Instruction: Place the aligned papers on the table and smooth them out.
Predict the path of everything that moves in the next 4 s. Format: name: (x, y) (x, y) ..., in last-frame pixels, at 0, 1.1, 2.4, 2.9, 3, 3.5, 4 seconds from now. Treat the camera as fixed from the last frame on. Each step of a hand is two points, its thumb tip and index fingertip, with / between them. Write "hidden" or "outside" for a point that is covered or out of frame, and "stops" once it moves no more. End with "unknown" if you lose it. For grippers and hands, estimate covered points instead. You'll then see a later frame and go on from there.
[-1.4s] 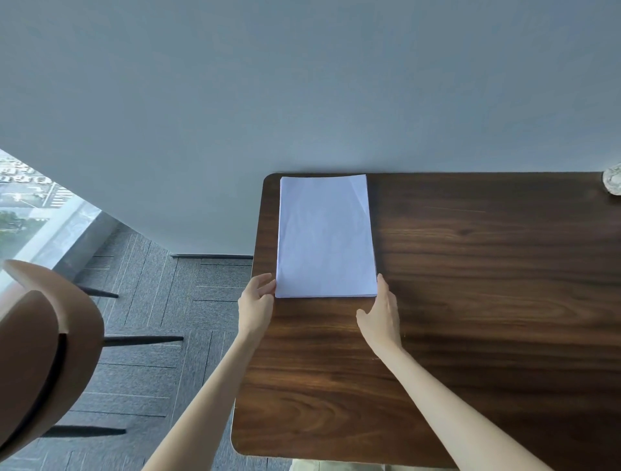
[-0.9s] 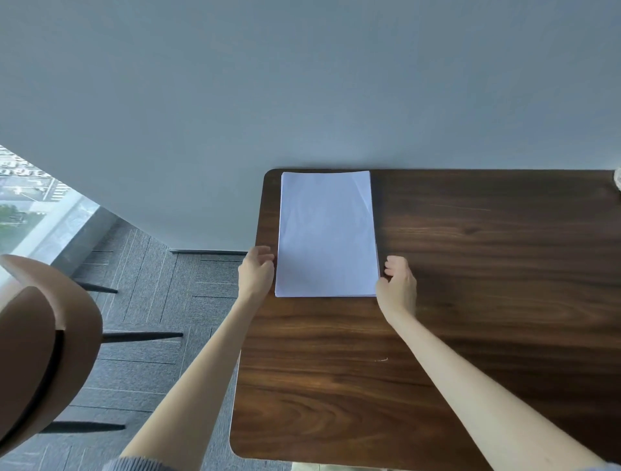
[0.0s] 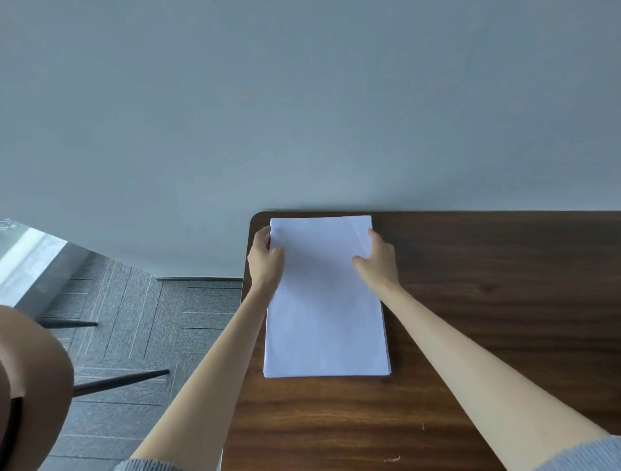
left hand: (278, 252)/(280, 230) (311, 250)/(310, 223) (282, 233)/(272, 211) (267, 281)/(258, 258) (265, 300)/(257, 274) (278, 373)/(265, 336) (279, 390)/(275, 335)
right hand: (360, 258)/(373, 229) (344, 243)/(368, 219) (367, 225)/(367, 214) (376, 287)/(382, 263) (376, 308)/(380, 283) (375, 378)/(381, 339) (373, 374)/(382, 337)

